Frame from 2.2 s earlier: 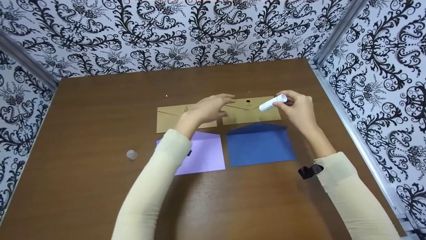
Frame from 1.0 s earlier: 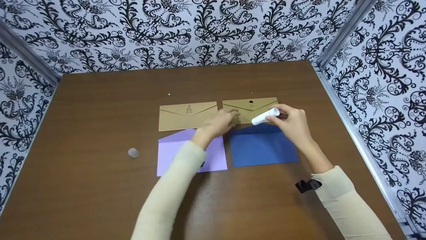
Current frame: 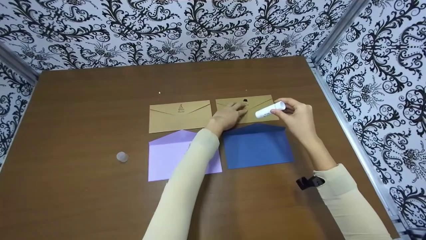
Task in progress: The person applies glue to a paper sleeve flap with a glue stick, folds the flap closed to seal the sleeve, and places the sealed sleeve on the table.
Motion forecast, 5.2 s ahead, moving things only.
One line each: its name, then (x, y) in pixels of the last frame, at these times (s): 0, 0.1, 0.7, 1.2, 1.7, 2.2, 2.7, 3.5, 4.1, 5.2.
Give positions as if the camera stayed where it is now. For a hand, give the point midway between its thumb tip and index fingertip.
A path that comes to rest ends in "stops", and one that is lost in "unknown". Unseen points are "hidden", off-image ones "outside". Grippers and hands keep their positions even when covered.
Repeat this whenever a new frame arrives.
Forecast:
white glue stick: (270, 110) (271, 109) (275, 111) (276, 110) (276, 108) (268, 108) (249, 121) (223, 138) (206, 143) (189, 144)
left hand: (246, 114) (246, 114) (244, 112) (237, 114) (235, 109) (219, 113) (196, 144) (172, 167) stops
right hand: (275, 108) (276, 108) (281, 109) (281, 109) (282, 107) (273, 107) (253, 119) (225, 135) (207, 142) (187, 141)

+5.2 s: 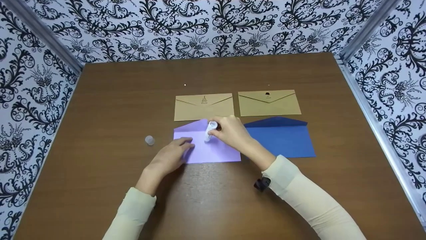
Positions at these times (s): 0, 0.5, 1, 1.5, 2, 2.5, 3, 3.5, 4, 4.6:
white glue stick: (210, 131) (208, 131) (208, 130) (206, 132) (209, 134) (205, 136) (199, 135) (202, 131) (211, 132) (209, 137)
right hand: (209, 129) (207, 129) (207, 129) (204, 132) (207, 135) (203, 137) (197, 136) (199, 131) (209, 133) (207, 139)

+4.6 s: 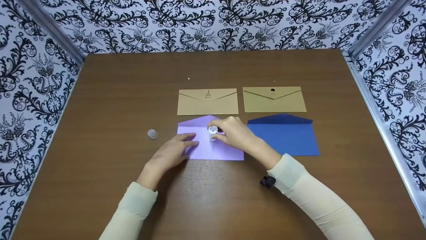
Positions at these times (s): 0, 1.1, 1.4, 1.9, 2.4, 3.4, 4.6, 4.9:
white glue stick: (213, 133) (205, 128) (209, 127) (212, 131) (206, 132) (212, 129) (208, 127) (213, 129)
right hand: (210, 135) (202, 128) (206, 128) (210, 135) (204, 135) (210, 133) (206, 128) (211, 132)

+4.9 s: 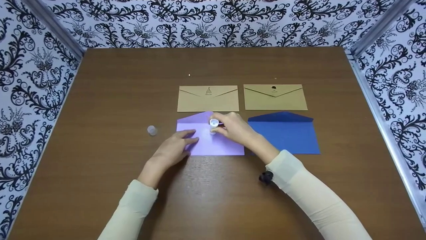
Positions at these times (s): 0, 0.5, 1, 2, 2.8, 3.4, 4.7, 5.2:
white glue stick: (214, 126) (210, 131) (204, 129) (214, 127) (205, 130) (210, 125) (205, 128) (209, 125)
right hand: (211, 129) (208, 134) (202, 132) (211, 130) (203, 134) (207, 128) (203, 131) (207, 128)

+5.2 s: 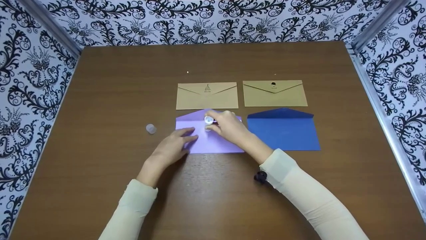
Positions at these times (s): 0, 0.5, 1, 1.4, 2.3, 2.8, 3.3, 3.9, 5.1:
white glue stick: (208, 123) (212, 125) (208, 129) (204, 128) (214, 124) (231, 117) (241, 118) (244, 120) (247, 121)
left hand: (195, 145) (194, 145) (194, 145) (194, 144) (194, 145) (194, 145) (202, 135) (205, 130) (213, 145)
right hand: (206, 125) (210, 128) (207, 131) (202, 131) (212, 125) (230, 118) (241, 118) (244, 119) (247, 120)

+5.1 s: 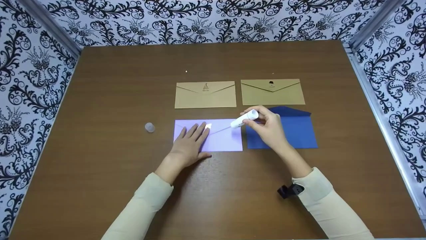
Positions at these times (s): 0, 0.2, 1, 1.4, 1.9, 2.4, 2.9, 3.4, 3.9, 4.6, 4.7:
white glue stick: (244, 119) (246, 119) (251, 119) (254, 119) (265, 117) (277, 114) (288, 113) (293, 112) (292, 117) stops
left hand: (211, 143) (213, 145) (218, 146) (219, 149) (221, 148) (213, 141) (217, 131) (247, 139) (264, 142) stops
right hand: (245, 118) (246, 118) (251, 119) (255, 118) (267, 115) (279, 113) (292, 111) (295, 111) (295, 116) (292, 119) (292, 120)

